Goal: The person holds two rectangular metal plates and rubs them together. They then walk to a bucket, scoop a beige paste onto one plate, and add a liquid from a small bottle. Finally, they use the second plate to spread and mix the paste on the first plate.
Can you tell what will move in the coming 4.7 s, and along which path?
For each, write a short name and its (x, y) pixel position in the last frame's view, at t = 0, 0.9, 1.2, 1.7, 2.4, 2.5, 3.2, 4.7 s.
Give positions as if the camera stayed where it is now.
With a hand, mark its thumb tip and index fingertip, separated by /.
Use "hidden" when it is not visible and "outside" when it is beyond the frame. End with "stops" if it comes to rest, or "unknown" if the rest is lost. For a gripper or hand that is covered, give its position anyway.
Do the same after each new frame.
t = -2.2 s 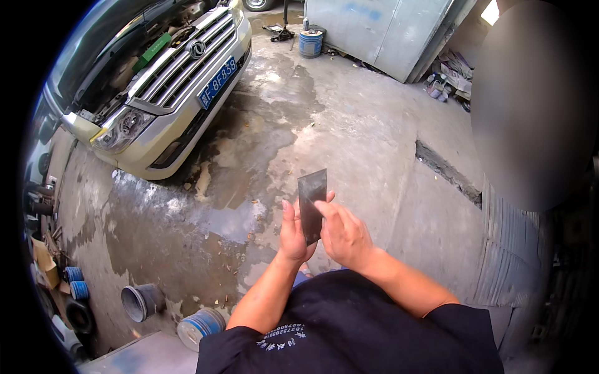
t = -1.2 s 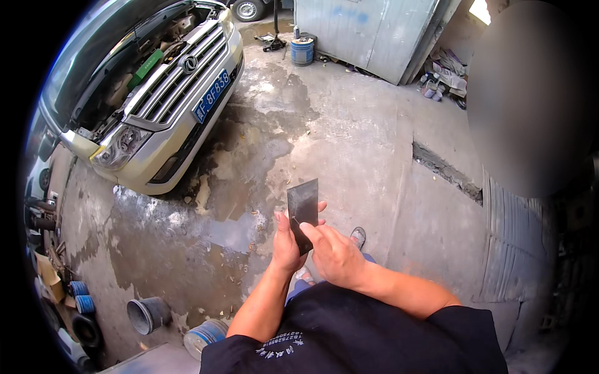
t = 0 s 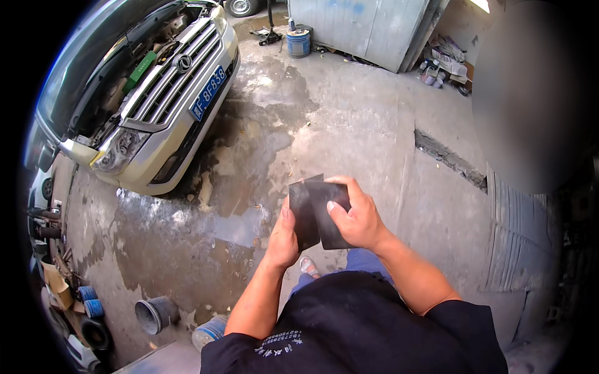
dark rectangular metal plate: (304, 212) (305, 211) (306, 211) (309, 213) (308, 222) (308, 222) (306, 209) (308, 224)
dark rectangular metal plate: (330, 215) (326, 213) (320, 218) (322, 216) (328, 215) (329, 220) (318, 226) (334, 207)
left hand: (287, 204)/(305, 182) (291, 202)/(306, 183) (296, 203)/(308, 185) (299, 203)/(312, 190) (298, 205)/(312, 192) (297, 205)/(312, 191) (292, 201)/(307, 188) (306, 223)/(317, 201)
right hand: (333, 204)/(330, 179) (329, 207)/(325, 184) (328, 207)/(323, 184) (327, 207)/(321, 185) (331, 210)/(326, 189) (334, 208)/(331, 186) (329, 215)/(325, 191) (343, 197)/(339, 173)

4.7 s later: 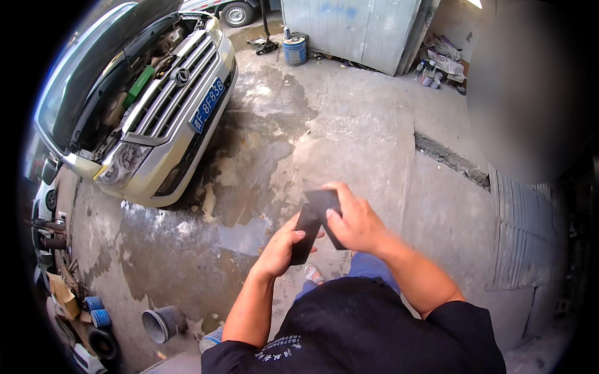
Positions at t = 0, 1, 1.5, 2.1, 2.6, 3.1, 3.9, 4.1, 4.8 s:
dark rectangular metal plate: (305, 234) (318, 251) (295, 228) (297, 227) (294, 217) (290, 215) (287, 215) (293, 215) (287, 215)
dark rectangular metal plate: (328, 217) (321, 207) (364, 220) (336, 230) (321, 238) (317, 237) (318, 232) (316, 246) (319, 225)
left hand: (302, 233)/(314, 210) (315, 237)/(321, 230) (289, 220)/(291, 212) (291, 220)/(302, 213) (294, 224)/(307, 220) (291, 222)/(299, 208) (292, 224)/(291, 202) stops
right hand: (337, 206)/(333, 183) (318, 219)/(321, 214) (358, 206)/(364, 212) (333, 221)/(336, 203) (324, 226)/(329, 211) (321, 226)/(324, 210) (322, 223)/(326, 207) (318, 232)/(321, 216) (322, 222)/(327, 206)

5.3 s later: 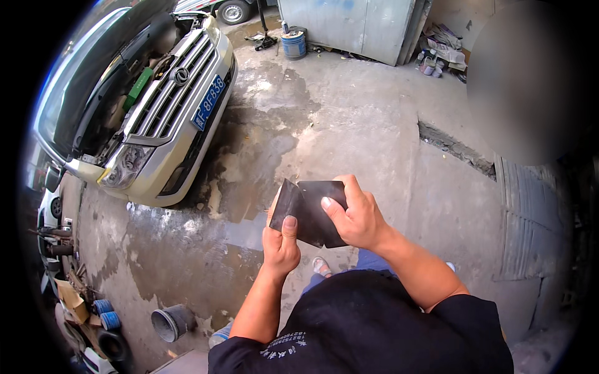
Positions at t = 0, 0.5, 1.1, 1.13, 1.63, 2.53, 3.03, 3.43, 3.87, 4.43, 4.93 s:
dark rectangular metal plate: (286, 208) (288, 206) (293, 209) (293, 210) (300, 222) (305, 227) (311, 233) (311, 233) (307, 231) (310, 243) (304, 237)
dark rectangular metal plate: (323, 213) (321, 212) (329, 221) (326, 221) (319, 209) (325, 199) (331, 202) (346, 225) (354, 207) (347, 202) (338, 220)
left hand: (291, 217)/(287, 192) (292, 214)/(291, 190) (289, 213)/(288, 191) (289, 212)/(288, 190) (302, 217)/(295, 196) (302, 217)/(297, 196) (309, 219)/(305, 201) (300, 217)/(305, 222) (296, 209)/(299, 212) (309, 223)/(309, 221) (283, 217)/(313, 212)
right hand: (324, 209)/(328, 193) (323, 208)/(327, 192) (331, 208)/(339, 193) (330, 209)/(338, 194) (323, 200)/(333, 183) (327, 192)/(336, 177) (332, 185)/(340, 174) (341, 200)/(327, 191) (345, 193)/(343, 184) (344, 184)/(346, 194) (336, 213)/(341, 186)

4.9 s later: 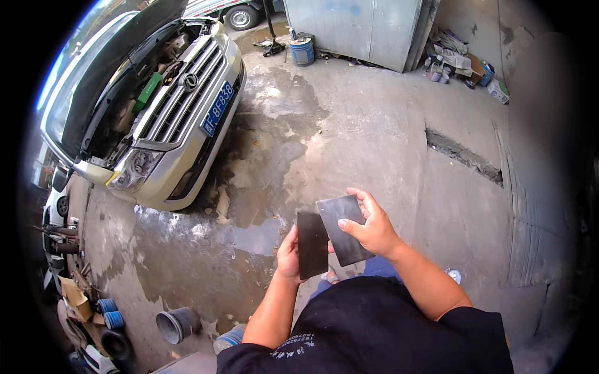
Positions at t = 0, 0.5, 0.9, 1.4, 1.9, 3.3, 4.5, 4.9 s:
dark rectangular metal plate: (312, 245) (316, 248) (320, 254) (321, 246) (320, 241) (317, 240) (354, 150) (342, 179)
dark rectangular metal plate: (345, 229) (341, 223) (325, 232) (324, 220) (354, 195) (351, 221) (406, 163) (404, 183)
left hand: (291, 225)/(321, 221) (308, 225)/(327, 227) (319, 236)/(332, 229) (324, 237)/(334, 225) (321, 236)/(329, 224) (328, 228)/(330, 231) (354, 140)/(347, 136) (344, 169)/(337, 162)
right hand: (343, 222)/(349, 196) (337, 218)/(343, 200) (330, 230)/(334, 211) (328, 228)/(330, 212) (352, 189)/(361, 176) (346, 211)/(354, 196) (406, 154)/(395, 154) (396, 170)/(390, 176)

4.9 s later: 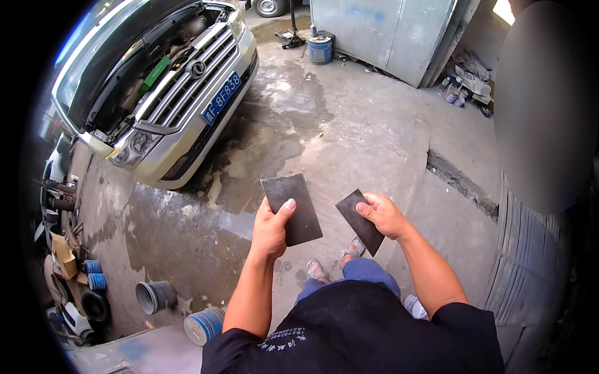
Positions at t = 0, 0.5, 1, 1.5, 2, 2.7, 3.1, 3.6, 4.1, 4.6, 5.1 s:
dark rectangular metal plate: (292, 209) (279, 222) (269, 247) (289, 273) (296, 277) (283, 277) (252, 258) (251, 219) (253, 222) (262, 219) (270, 239)
dark rectangular metal plate: (361, 222) (326, 234) (328, 235) (325, 242) (304, 245) (294, 251) (256, 233) (285, 231) (284, 257) (271, 249) (288, 217)
left hand: (294, 201)/(293, 191) (274, 215)/(276, 205) (269, 212)/(275, 222) (301, 243)/(301, 245) (298, 243)/(305, 238) (287, 247)/(291, 245) (242, 224)/(250, 223) (237, 215)/(242, 220) (232, 225)/(252, 205) (239, 241)/(275, 213) (252, 235)/(279, 220)
right hand: (353, 208)/(351, 211) (323, 221)/(338, 216) (321, 230)/(337, 222) (318, 235)/(333, 227) (292, 228)/(307, 226) (285, 239)/(289, 235) (314, 222)/(323, 226) (289, 241)/(287, 230) (281, 262)/(281, 236) (264, 255)/(274, 222) (284, 234)/(290, 199)

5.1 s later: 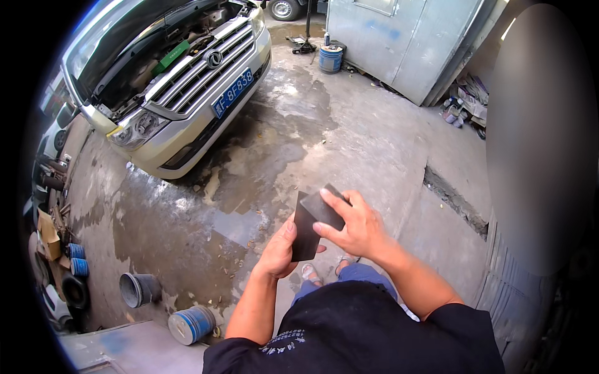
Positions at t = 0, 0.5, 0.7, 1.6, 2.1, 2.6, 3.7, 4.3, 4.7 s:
dark rectangular metal plate: (305, 229) (304, 228) (299, 219) (307, 222) (312, 223) (305, 213) (317, 220) (312, 219) (301, 220)
dark rectangular metal plate: (326, 209) (331, 204) (325, 239) (357, 183) (336, 233) (338, 231) (327, 231) (317, 238) (343, 220)
left hand: (290, 223)/(313, 211) (298, 226)/(304, 206) (296, 222)/(300, 202) (278, 212)/(305, 197) (306, 211)/(303, 198) (299, 215)/(297, 198) (289, 221)/(323, 203) (284, 213)/(318, 205) (300, 214)/(290, 201)
right hand: (321, 224)/(328, 191) (325, 229)/(332, 196) (322, 247)/(330, 216) (348, 198)/(352, 174) (334, 245)/(332, 219) (338, 250)/(337, 224) (329, 244)/(328, 222) (323, 244)/(323, 222) (341, 236)/(339, 213)

